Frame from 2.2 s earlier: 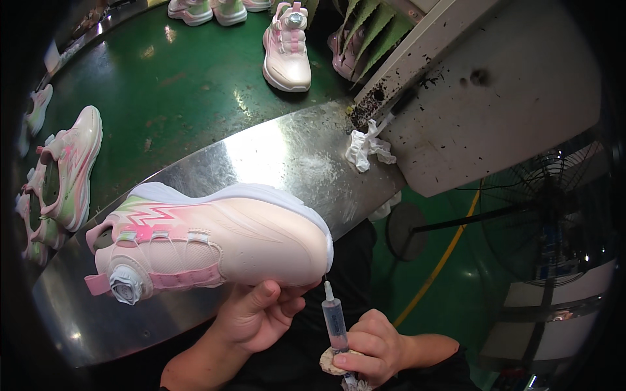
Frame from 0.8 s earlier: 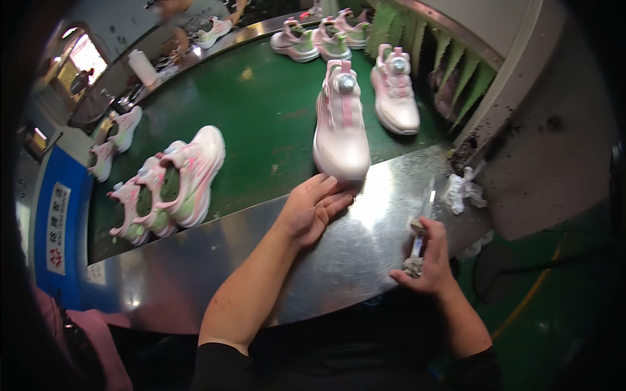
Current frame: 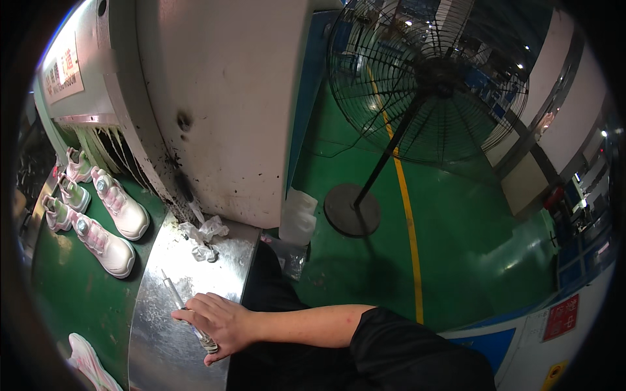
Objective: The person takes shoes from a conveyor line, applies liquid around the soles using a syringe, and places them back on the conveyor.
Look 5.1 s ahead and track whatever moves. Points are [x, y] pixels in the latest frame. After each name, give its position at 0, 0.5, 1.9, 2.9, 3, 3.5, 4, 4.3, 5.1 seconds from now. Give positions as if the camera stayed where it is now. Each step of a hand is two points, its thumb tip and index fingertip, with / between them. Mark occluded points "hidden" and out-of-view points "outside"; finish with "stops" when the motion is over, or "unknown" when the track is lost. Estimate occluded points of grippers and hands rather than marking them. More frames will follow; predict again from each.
clear syringe with cloth-wrapped grip: [188, 311] [202, 318] outside outside outside outside outside outside [235, 389]
pink and white sneaker: [93, 364] [136, 382] outside outside outside outside outside outside outside
left hand: outside/[127, 388] outside outside outside outside unknown
right hand: [209, 361]/[176, 309] [223, 361]/[188, 304] outside outside outside [218, 387]/[170, 385] [253, 390]/[197, 387] outside [297, 387]/[242, 386]

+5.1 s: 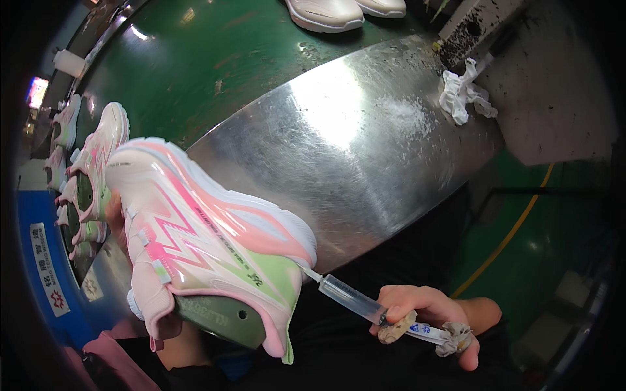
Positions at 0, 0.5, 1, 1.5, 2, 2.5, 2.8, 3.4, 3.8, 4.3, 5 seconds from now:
clear syringe with cloth-wrapped grip: [367, 308] [338, 291] [318, 306] [320, 340] [400, 376] [451, 372] [450, 363] [422, 346] [417, 341] [411, 338] [453, 200]
pink and white sneaker: [210, 244] [197, 251] [205, 274] [227, 275] [247, 282] [272, 275] [281, 271] [290, 244] [286, 230] [286, 230] [215, 282]
left hand: [147, 244]/[141, 216] [148, 290]/[127, 262] [190, 335]/[167, 304] [247, 362]/[255, 314] [295, 318]/[327, 291] [337, 280]/[361, 264] [356, 296]/[364, 238] [352, 294]/[365, 256] [345, 289]/[379, 253] [349, 289]/[380, 254] [240, 363]/[249, 299]
right hand: [481, 363]/[387, 313] [433, 374]/[349, 301] outside/[332, 318] outside/[336, 355] unknown

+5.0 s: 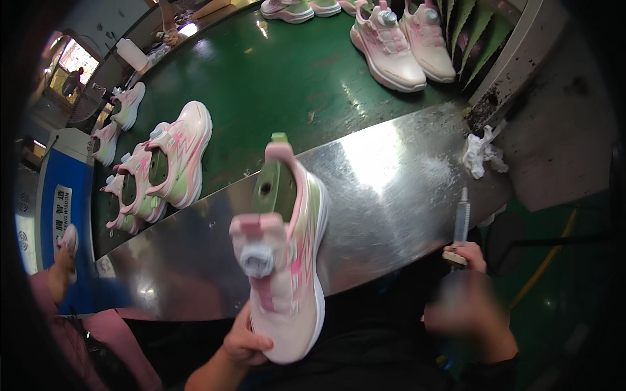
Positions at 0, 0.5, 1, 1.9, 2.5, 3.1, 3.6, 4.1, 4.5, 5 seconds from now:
clear syringe with cloth-wrapped grip: [460, 233] [446, 229] [441, 226] [468, 198] [501, 203] [404, 275] [333, 296] [329, 291] [343, 278] [360, 260]
pink and white sneaker: [284, 259] [345, 58] stops
pink and white sneaker: [180, 154] [180, 154] [174, 157] [225, 228] [288, 197] [278, 245] [260, 267] [263, 267] [263, 256] [254, 236]
left hand: [271, 338]/[289, 291] [245, 188]/[248, 169] [168, 191]/[167, 182] [175, 264]/[165, 228] [264, 131]/[264, 130] [246, 251]/[238, 177] [257, 282]/[237, 207] [257, 277]/[237, 204] [237, 263]/[230, 188] [198, 218]/[253, 172]
right hand: [420, 315]/[455, 252] [434, 289]/[441, 230] [445, 291]/[440, 238] [527, 205]/[482, 194] [552, 246]/[513, 198] [574, 323]/[447, 260] [560, 356]/[346, 294] [553, 366]/[348, 291] [534, 349]/[369, 269] [508, 322]/[384, 250]

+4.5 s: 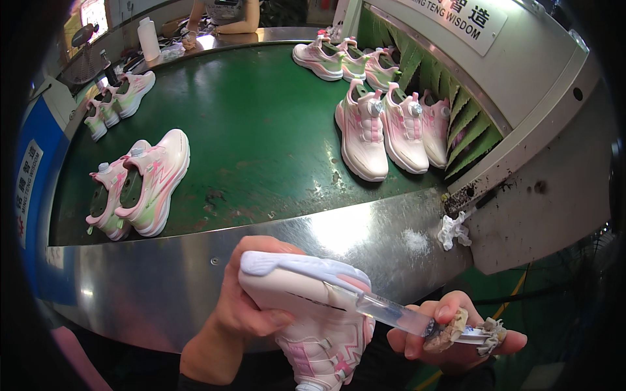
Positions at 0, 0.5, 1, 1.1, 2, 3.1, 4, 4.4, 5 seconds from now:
clear syringe with cloth-wrapped grip: [411, 322] [395, 312] [386, 315] [386, 316] [394, 348] [379, 335] [376, 340] [375, 346] [419, 378]
pink and white sneaker: [313, 313] [309, 289] [299, 288] [294, 289] [276, 287] [264, 302] [275, 325] [309, 318] [342, 320]
left hand: [293, 321]/[283, 247] [266, 279]/[301, 234] [236, 250]/[268, 217] [232, 247]/[259, 217] [209, 223]/[230, 212] [210, 323]/[195, 279] [225, 386]/[225, 356] outside/[271, 358] [339, 362]/[349, 350]
right hand: [525, 330]/[444, 310] [497, 335]/[420, 303] [482, 339]/[408, 313] [481, 340]/[407, 315] [483, 364]/[408, 344] [444, 378]/[383, 340] outside/[380, 346] outside/[388, 350] outside/[433, 377]

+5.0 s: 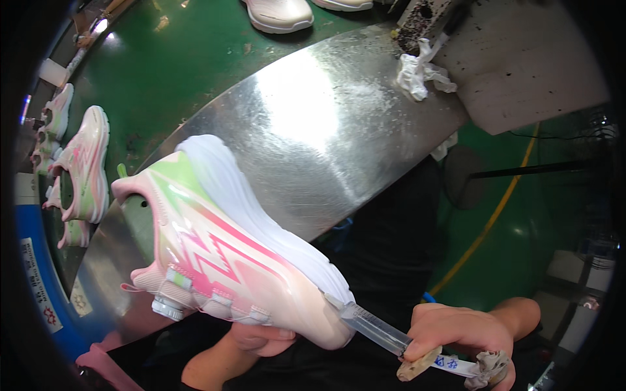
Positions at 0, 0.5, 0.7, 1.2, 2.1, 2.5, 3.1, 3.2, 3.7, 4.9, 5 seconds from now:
clear syringe with cloth-wrapped grip: [389, 338] [453, 326] [456, 317] [433, 314] [409, 306] [464, 251] [376, 127] [378, 123] [373, 114] [382, 156] [373, 164]
pink and white sneaker: [233, 249] [259, 238] [271, 233] [275, 221] [269, 189] [231, 240] [192, 80] outside stops
pink and white sneaker: [85, 164] [85, 164] [85, 164] [85, 164] [85, 164] [85, 164] [85, 164] [85, 164] [86, 156] [156, 207] [153, 215]
left hand: [280, 303]/[306, 277] [340, 278]/[343, 226] [349, 281]/[348, 212] [348, 262]/[347, 191] [331, 241]/[365, 206] [274, 320]/[308, 273] [179, 130]/[204, 117] [202, 95]/[223, 92] [85, 200]/[80, 191] [113, 155]/[132, 152] [113, 147]/[131, 144]
right hand: outside/[405, 348] outside/[472, 347] outside/[480, 341] outside/[445, 354] [386, 373]/[399, 339] [396, 337]/[452, 284] [338, 198]/[370, 121] [341, 194]/[374, 115] [340, 201]/[369, 127] [367, 251]/[381, 131] [371, 265]/[379, 139]

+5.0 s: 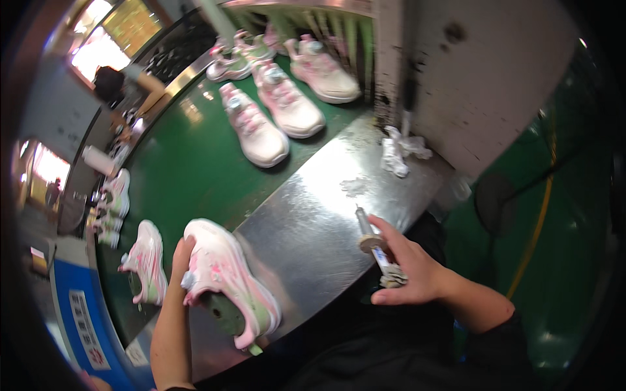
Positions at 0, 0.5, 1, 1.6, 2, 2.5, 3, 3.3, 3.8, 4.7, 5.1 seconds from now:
clear syringe with cloth-wrapped grip: [370, 238] [346, 241] [273, 321] [258, 319] [264, 305] [296, 294] [314, 294] [325, 302] [353, 320] [356, 308] [338, 301]
pink and white sneaker: [230, 282] [249, 283] [242, 310] [241, 311] [247, 303] [248, 296] [254, 289] [264, 288] [266, 290] [257, 297] [246, 305]
left hand: [194, 234]/[207, 231] [202, 282]/[209, 243] [238, 321]/[214, 268] [246, 324]/[213, 268] [234, 312]/[211, 258] [204, 294]/[206, 249] [191, 274]/[214, 240] [192, 269]/[209, 271] [191, 266]/[201, 265] [227, 333]/[214, 318] [222, 333]/[204, 304]
right hand: [374, 300]/[374, 219] [457, 299]/[356, 223] [408, 367]/[259, 317] [376, 379]/[244, 314] [383, 358]/[260, 302] [413, 322]/[302, 287] [424, 318]/[327, 293] [429, 327]/[336, 304] [439, 349]/[361, 324] [433, 346]/[365, 313] [397, 362]/[343, 306]

